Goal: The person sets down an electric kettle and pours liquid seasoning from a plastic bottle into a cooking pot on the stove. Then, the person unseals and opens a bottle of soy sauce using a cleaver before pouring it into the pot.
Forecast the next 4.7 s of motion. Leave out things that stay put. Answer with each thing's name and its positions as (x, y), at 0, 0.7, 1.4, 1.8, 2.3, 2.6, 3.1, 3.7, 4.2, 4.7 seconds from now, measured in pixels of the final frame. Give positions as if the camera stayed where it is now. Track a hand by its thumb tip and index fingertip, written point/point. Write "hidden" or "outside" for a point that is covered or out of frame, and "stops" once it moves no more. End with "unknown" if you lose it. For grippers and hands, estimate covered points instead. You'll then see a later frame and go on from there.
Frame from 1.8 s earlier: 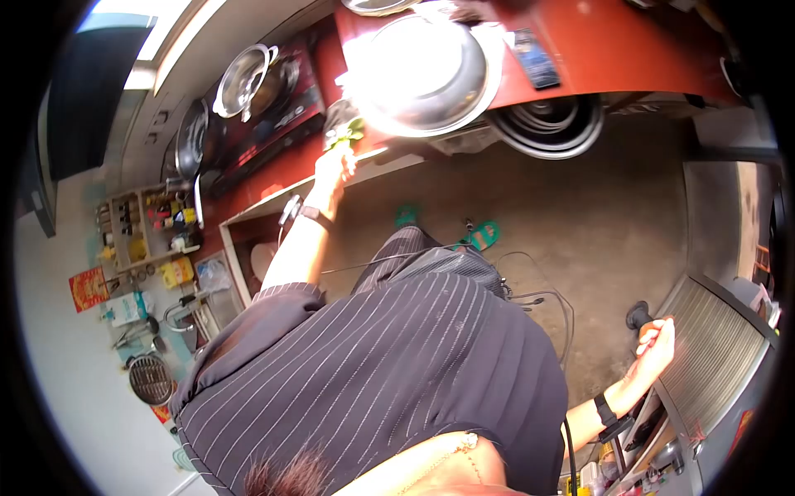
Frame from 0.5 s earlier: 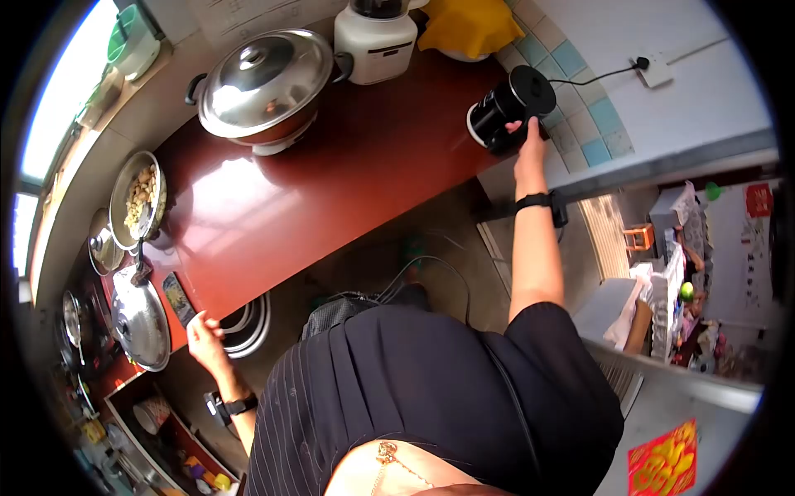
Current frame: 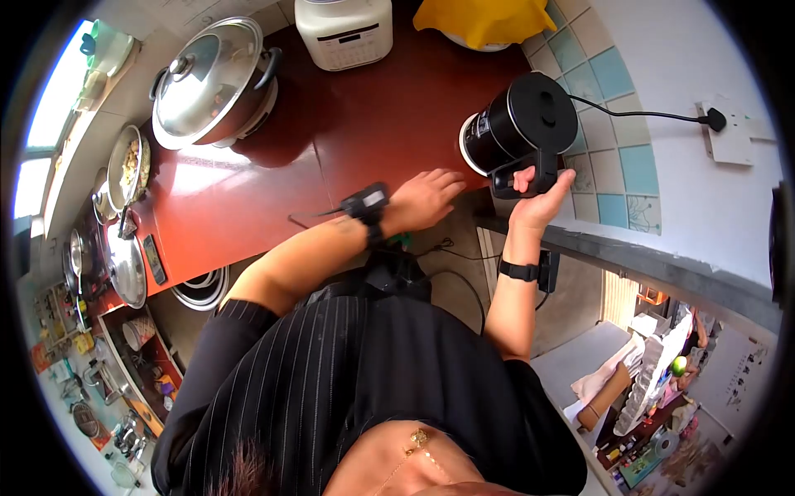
black electric kettle: (519, 128) (490, 134) (184, 332) (119, 347) (85, 323) (75, 310) (70, 295) (69, 285) stops
left hand: (448, 208)/(459, 185) (437, 219)/(443, 204) (211, 387)/(211, 383) (194, 429)/(194, 426) (147, 414)/(149, 412) (127, 391)/(128, 389) (97, 360)/(99, 358) stops
right hand: (578, 175)/(533, 180) (578, 176)/(531, 184) (164, 412)/(185, 411) (87, 388)/(104, 399) (60, 346)/(74, 357) (51, 326)/(62, 336) (47, 298)/(55, 303) (47, 283)/(55, 288) stops

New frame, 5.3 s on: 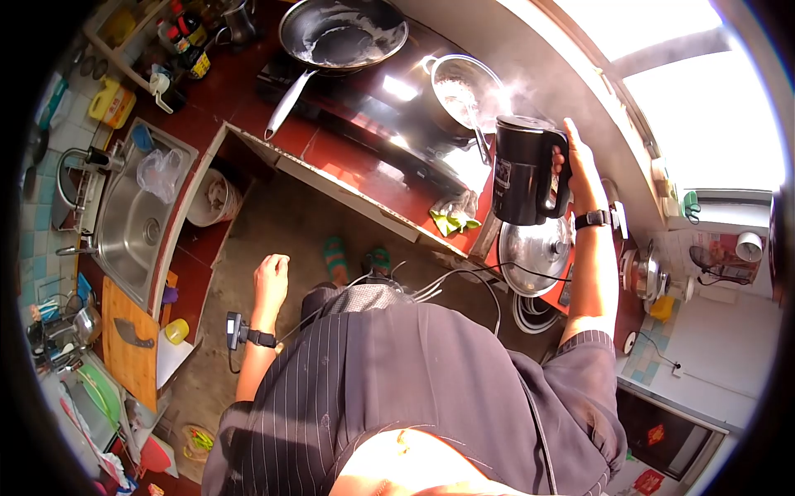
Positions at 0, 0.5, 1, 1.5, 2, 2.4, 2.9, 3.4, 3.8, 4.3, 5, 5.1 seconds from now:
black electric kettle: (527, 171) (526, 163) (552, 155) (590, 261) (606, 346) (607, 329) (607, 311) stops
metal ladle: (478, 134) (478, 134) (478, 134) (478, 134) (478, 134) (478, 134) (478, 134) (478, 134) (477, 120) (471, 109) (499, 130) (493, 106)
right hand: (566, 120)/(560, 150) (581, 126)/(562, 151) (630, 187)/(595, 196) (645, 319)/(616, 321) (626, 387)/(611, 379) (621, 360)/(612, 350) (616, 344)/(607, 332) (608, 317)/(606, 313) (482, 149)/(495, 145) (487, 127)/(493, 124) (521, 145)/(524, 137) (509, 125)/(516, 121)

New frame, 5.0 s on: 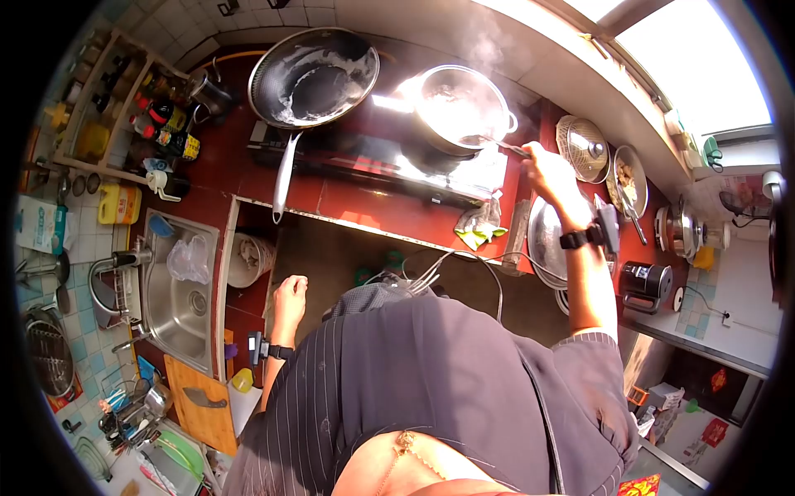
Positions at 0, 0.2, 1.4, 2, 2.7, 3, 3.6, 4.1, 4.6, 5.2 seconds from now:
translucent plastic bottle with red cap: hidden hidden hidden (148, 128) (148, 128) (155, 131) (140, 138) (108, 126) (263, 164) (395, 195)
metal ladle: (499, 144) (487, 119) (487, 148) (492, 153) stops
left hand: (302, 280)/(303, 281) (303, 281)/(304, 282) (229, 236)/(230, 235) (160, 192)/(158, 195) (143, 132)/(143, 134) (152, 125)/(152, 129) (135, 137)/(136, 141) (103, 133)/(105, 133) (202, 159)/(215, 154) (396, 268)/(400, 184)
right hand: (525, 158)/(527, 148) (507, 140)/(514, 132) (502, 178)/(514, 164) (481, 251)/(491, 248) (447, 279)/(447, 276) (444, 291)/(444, 288) (432, 265)/(432, 264) (421, 242)/(419, 239) (285, 231)/(313, 153) (447, 236)/(463, 194)

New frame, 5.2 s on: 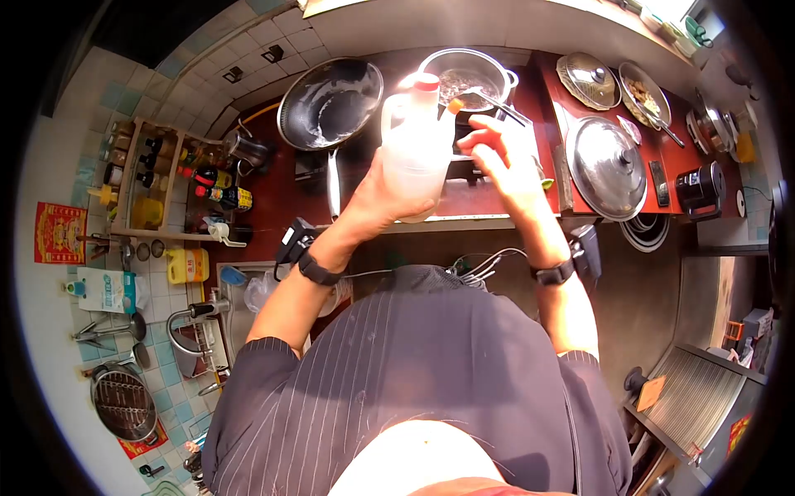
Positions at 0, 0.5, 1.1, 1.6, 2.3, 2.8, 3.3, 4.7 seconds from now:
translucent plastic bottle with red cap: (416, 146) (471, 172) (414, 70) (421, 53) (423, 41) (424, 32) (435, 24) (429, 27)
left hand: (436, 202)/(417, 137) (471, 230)/(465, 168) (404, 98)/(393, 62) (403, 73)/(407, 39) (401, 54)/(408, 24) (403, 40)/(411, 15) (416, 20)/(420, 10) (410, 20)/(416, 11)
right hand: (467, 159)/(469, 123) (541, 144)/(541, 139) (583, 230)/(581, 232) (589, 273)/(586, 275) (588, 289)/(585, 289) (587, 296)/(584, 296) unknown

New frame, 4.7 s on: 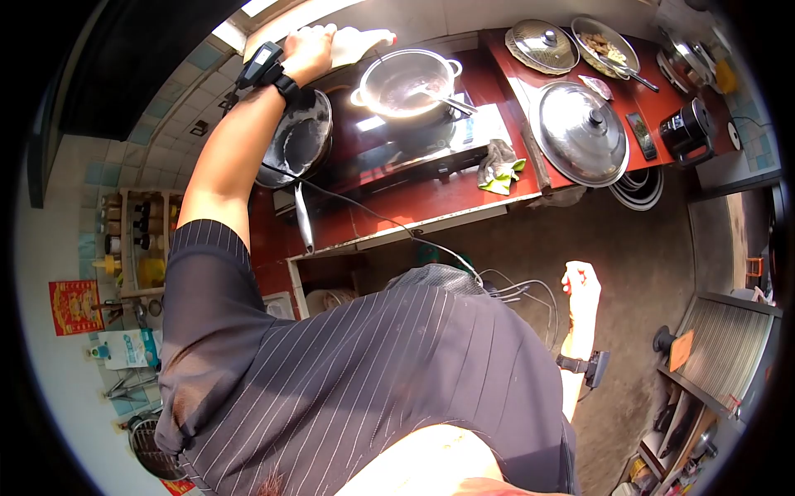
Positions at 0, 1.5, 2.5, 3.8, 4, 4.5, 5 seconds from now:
translucent plastic bottle with red cap: (348, 46) (339, 43) (333, 64) (347, 60) stops
left hand: (326, 46)/(331, 34) (313, 58)/(320, 30) (323, 86)/(312, 59) (328, 78)/(328, 52) (327, 75)/(326, 50) (323, 61)/(328, 47) (324, 59)/(328, 46)

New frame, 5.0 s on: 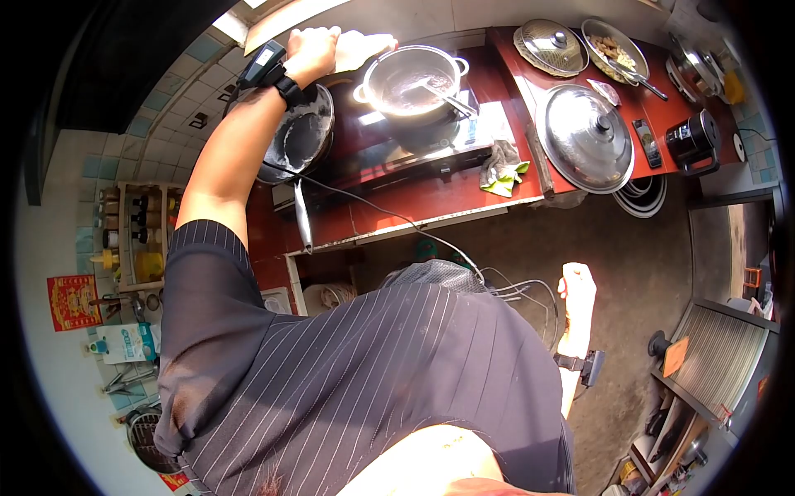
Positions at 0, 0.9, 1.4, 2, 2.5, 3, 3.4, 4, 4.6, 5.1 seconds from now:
translucent plastic bottle with red cap: (352, 51) (341, 63) (336, 62) (345, 74) (359, 61) (355, 58) (349, 79) (353, 79) (364, 74) (348, 84)
left hand: (328, 55)/(332, 41) (344, 81)/(327, 60) (347, 74)/(349, 59) (342, 92)/(324, 62) (351, 74)/(337, 53) (352, 72)/(333, 46) (349, 93)/(326, 74) (344, 97)/(332, 71) (351, 89)/(343, 64) (362, 86)/(347, 84)

